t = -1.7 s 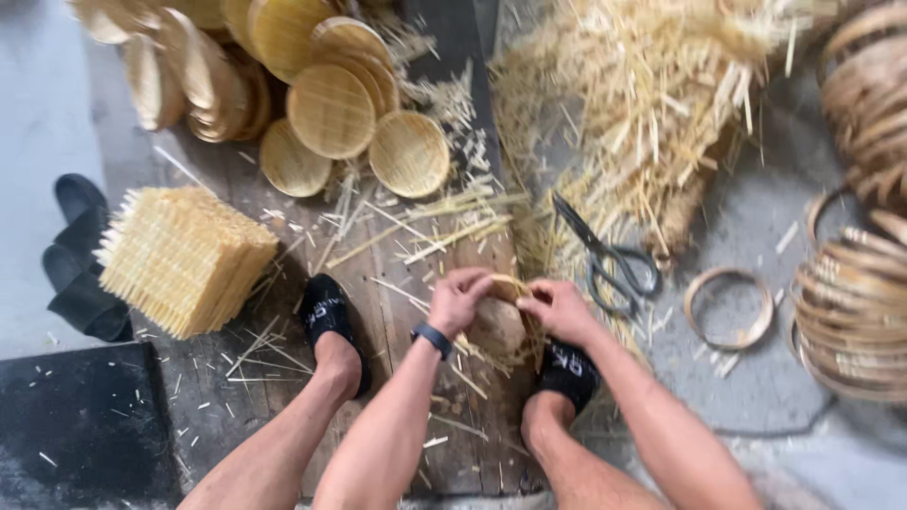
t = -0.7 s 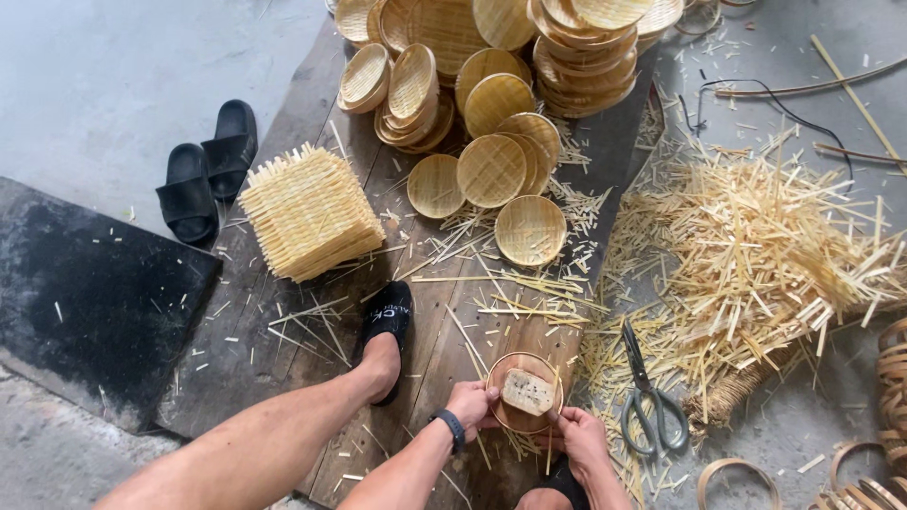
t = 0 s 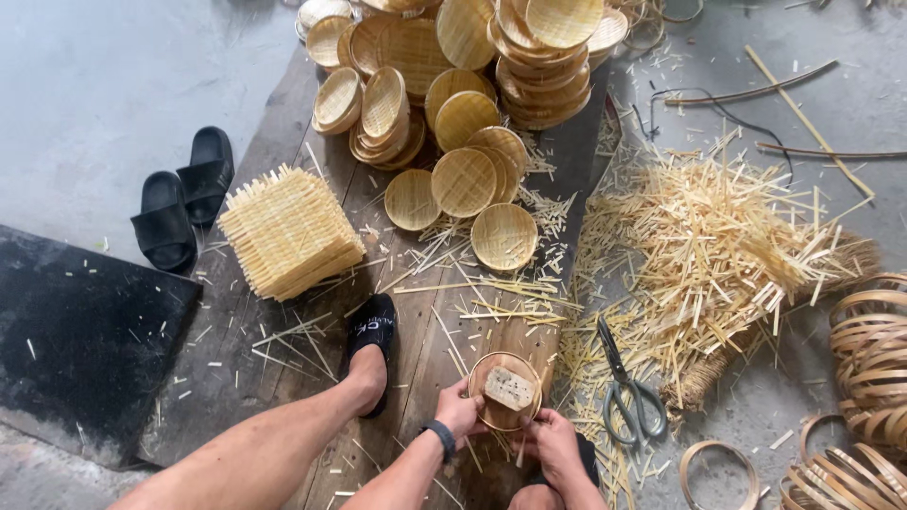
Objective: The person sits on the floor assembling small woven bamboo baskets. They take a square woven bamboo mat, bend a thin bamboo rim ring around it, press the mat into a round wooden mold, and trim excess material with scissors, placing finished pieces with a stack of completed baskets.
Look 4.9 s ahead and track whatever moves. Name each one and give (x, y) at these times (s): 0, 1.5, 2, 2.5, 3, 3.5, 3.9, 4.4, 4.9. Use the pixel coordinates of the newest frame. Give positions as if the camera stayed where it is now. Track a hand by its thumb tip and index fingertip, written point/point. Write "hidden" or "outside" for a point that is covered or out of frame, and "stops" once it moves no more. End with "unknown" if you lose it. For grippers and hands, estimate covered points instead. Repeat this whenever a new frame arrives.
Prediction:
round wooden mold with handle: (506, 391) (539, 399) (558, 427) (547, 421) (521, 390) (509, 368) (508, 367) hidden hidden
small round woven basket: (505, 394) (495, 367) (465, 174) hidden hidden hidden hidden hidden hidden
square woven bamboo mat: (279, 227) (279, 227) (279, 227) (279, 227) (279, 227) (285, 217) (281, 212) (507, 371) (506, 378)
left hand: (482, 398)/(482, 373) (494, 323)/(494, 340) (418, 131)/(437, 141) (527, 298)/(525, 316) (507, 367)/(505, 361) (321, 262)/(294, 224) (278, 225)/(277, 210) (488, 429)/(510, 411) (463, 368)/(457, 364)
right hand: (526, 418)/(526, 412) (555, 413)/(542, 407) (584, 436)/(568, 413) (573, 432)/(557, 402) (537, 396)/(537, 388) (527, 388)/(520, 381) (543, 404)/(536, 397) (545, 388)/(542, 386) (529, 397)/(532, 397)

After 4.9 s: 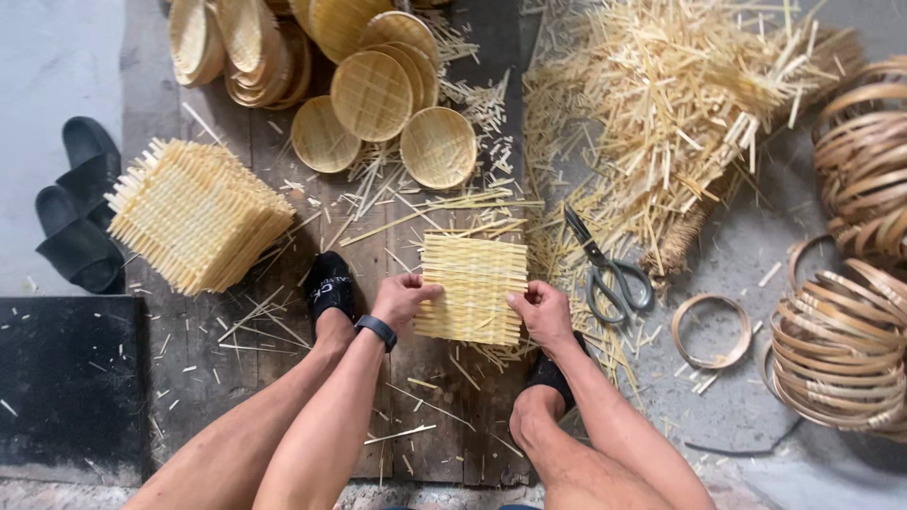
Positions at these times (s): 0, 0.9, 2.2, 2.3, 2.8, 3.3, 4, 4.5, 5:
thin bamboo rim ring: (711, 330) (720, 353) outside outside (536, 463) (451, 424) (441, 334) (465, 305) (473, 315)
left hand: (438, 288)/(432, 285) (403, 286)/(366, 265) (421, 276)/(444, 332) (418, 276)/(443, 332) (429, 248)/(436, 260) (453, 241)/(430, 265) (433, 248)/(431, 253) (438, 275)/(434, 267) (437, 270)/(431, 260)
right hand: (510, 297)/(514, 295) (663, 376)/(664, 371) (431, 358)/(447, 327) (429, 339)/(449, 329) (544, 251)/(529, 282) (525, 253)/(547, 293) (514, 278)/(515, 269) (515, 286)/(521, 279) (508, 282)/(513, 276)

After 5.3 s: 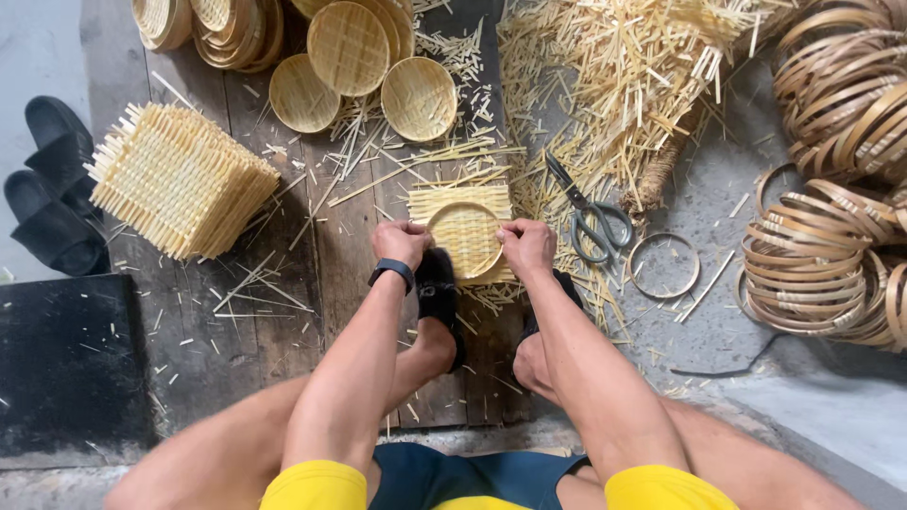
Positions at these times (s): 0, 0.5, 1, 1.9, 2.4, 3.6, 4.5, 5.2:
round wooden mold with handle: hidden hidden hidden hidden hidden hidden (463, 231) (480, 236)
square woven bamboo mat: (462, 234) (462, 234) (462, 234) (482, 241) (480, 243) (466, 245) (469, 218) (484, 224)
thin bamboo rim ring: (463, 241) (466, 240) (467, 241) (476, 252) (480, 253) (466, 247) hidden hidden
large metal scissors: (587, 211) (587, 211) (587, 211) (587, 211) (587, 211) (587, 211) (577, 207) (581, 243)
left hand: (428, 234)/(422, 228) (430, 236)/(424, 230) (432, 234)/(427, 226) (476, 209)/(481, 202) (481, 210)/(474, 213) (444, 207)/(429, 206) (481, 258)/(457, 220) (486, 263)/(483, 222)
right hand: (501, 233)/(504, 228) (502, 233)/(507, 224) (500, 229)/(507, 226) (469, 281)/(465, 294) (500, 226)/(506, 238) (468, 182)/(467, 188) (577, 233)/(602, 207) (552, 265)/(553, 279)

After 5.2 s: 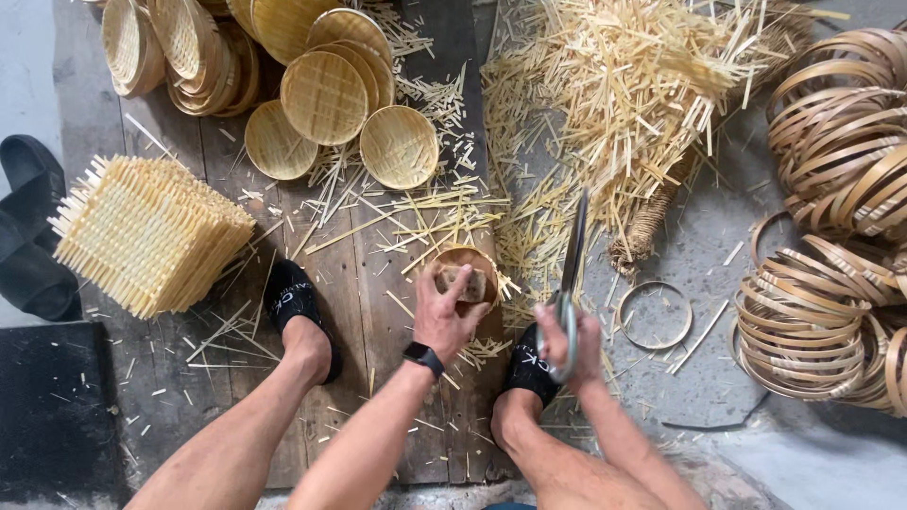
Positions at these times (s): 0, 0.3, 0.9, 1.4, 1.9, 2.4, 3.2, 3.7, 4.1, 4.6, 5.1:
square woven bamboo mat: (468, 269) (464, 270) (467, 267) (461, 267) (461, 268) (465, 273) (464, 269) (467, 278) (461, 280) (459, 281) (458, 288)
large metal scissors: (567, 293) (533, 307) (537, 289) (544, 281) (535, 277) (520, 273) (519, 272) (521, 272) (522, 272) (526, 274) (570, 264)
left hand: (471, 306)/(467, 266) (481, 303)/(474, 263) (472, 308)/(479, 275) (478, 303)/(456, 255) (469, 304)/(458, 258) (460, 311)/(474, 272) (476, 307)/(478, 297) (465, 304)/(461, 258) (445, 305)/(469, 266) (469, 307)/(478, 277) (448, 276)/(444, 258)
right hand: (538, 313)/(540, 326) (519, 326)/(534, 343) (561, 298)/(570, 295) (560, 286)/(575, 282) (548, 285)/(564, 277) (542, 287)/(558, 274) (540, 289)/(560, 274) (541, 289)/(557, 272) (542, 290)/(561, 273) (542, 290)/(564, 278) (567, 282)/(592, 272)

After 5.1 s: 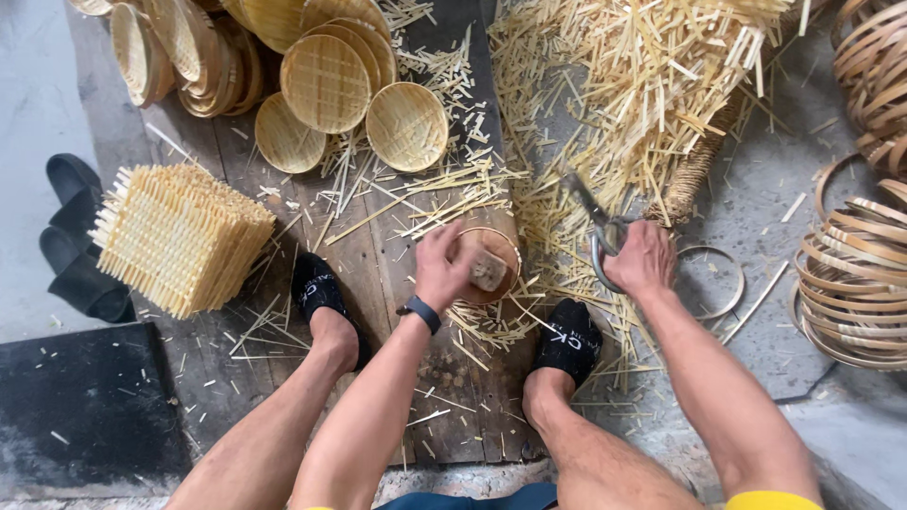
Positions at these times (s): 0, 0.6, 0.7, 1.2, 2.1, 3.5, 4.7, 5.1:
round wooden mold with handle: (485, 266) (495, 290) (500, 296) (486, 282) (503, 270) (516, 265) (475, 267) (475, 267)
square woven bamboo mat: (483, 265) (494, 287) (499, 292) (486, 285) (504, 254) hidden hidden hidden
thin bamboo rim ring: (483, 265) (494, 289) (499, 290) (486, 282) hidden hidden hidden hidden
square woven bamboo mat: (166, 238) (166, 238) (166, 238) (166, 238) (166, 238) (166, 238) (165, 225) (146, 233)
left hand: (472, 252)/(467, 234) (486, 261)/(486, 250) (487, 259)/(486, 250) (466, 308)/(469, 295) (493, 249)/(489, 245) (476, 225)/(483, 244) (219, 282)/(186, 257) (300, 300)/(281, 283)
right hand: (603, 249)/(630, 236) (522, 282)/(528, 275) (524, 278)/(529, 274) (516, 289)/(522, 298) (497, 294)/(523, 280) (537, 275)/(515, 267) (523, 277)/(516, 285) (528, 277)/(518, 281)

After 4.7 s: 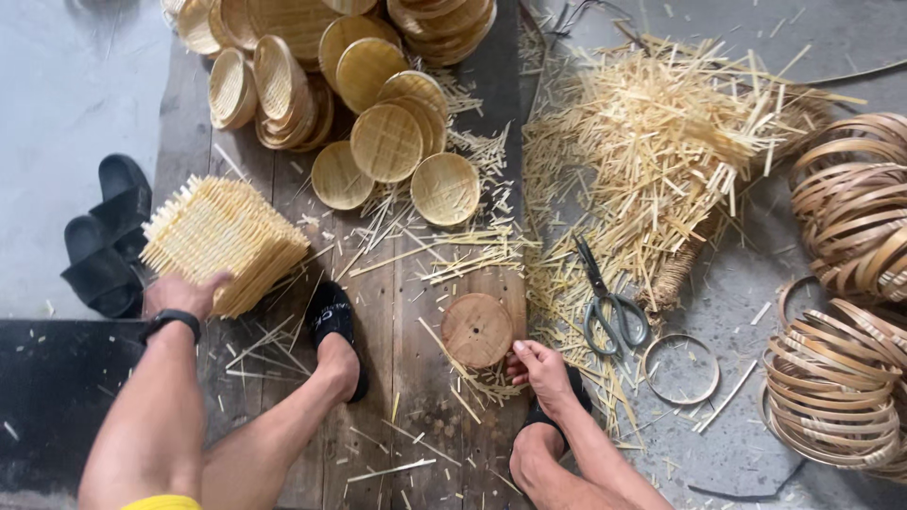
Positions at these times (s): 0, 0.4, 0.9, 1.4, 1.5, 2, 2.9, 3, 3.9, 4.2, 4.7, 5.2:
square woven bamboo mat: (211, 241) (195, 245) (411, 254) (475, 329) (475, 330) (474, 329) (471, 327) (473, 328) (480, 342) (495, 365) stops
thin bamboo rim ring: (680, 370) (680, 370) (680, 370) (680, 370) (680, 370) (680, 370) (680, 370) (680, 370) (688, 381) (697, 381) (625, 468) (527, 450)
left hand: (238, 302)/(213, 274) (308, 333)/(292, 314) (370, 285)/(367, 265) (442, 332)/(440, 319) (445, 333)/(439, 320) (438, 335)/(436, 327) (439, 334)/(428, 325) (442, 334)/(432, 325) (435, 346)/(404, 323) (429, 323)/(402, 297) (551, 336)/(555, 341) (457, 264)/(481, 319)
right hand: (519, 346)/(511, 353) (524, 347)/(513, 350) (540, 321)/(520, 321) (509, 333)/(515, 329) (508, 333)/(515, 330) (508, 334)/(515, 330) (504, 329)/(512, 325) (506, 330)/(513, 325) (629, 368)/(636, 358) (667, 404)/(669, 398) (579, 359)/(582, 344) (477, 336)/(485, 329)

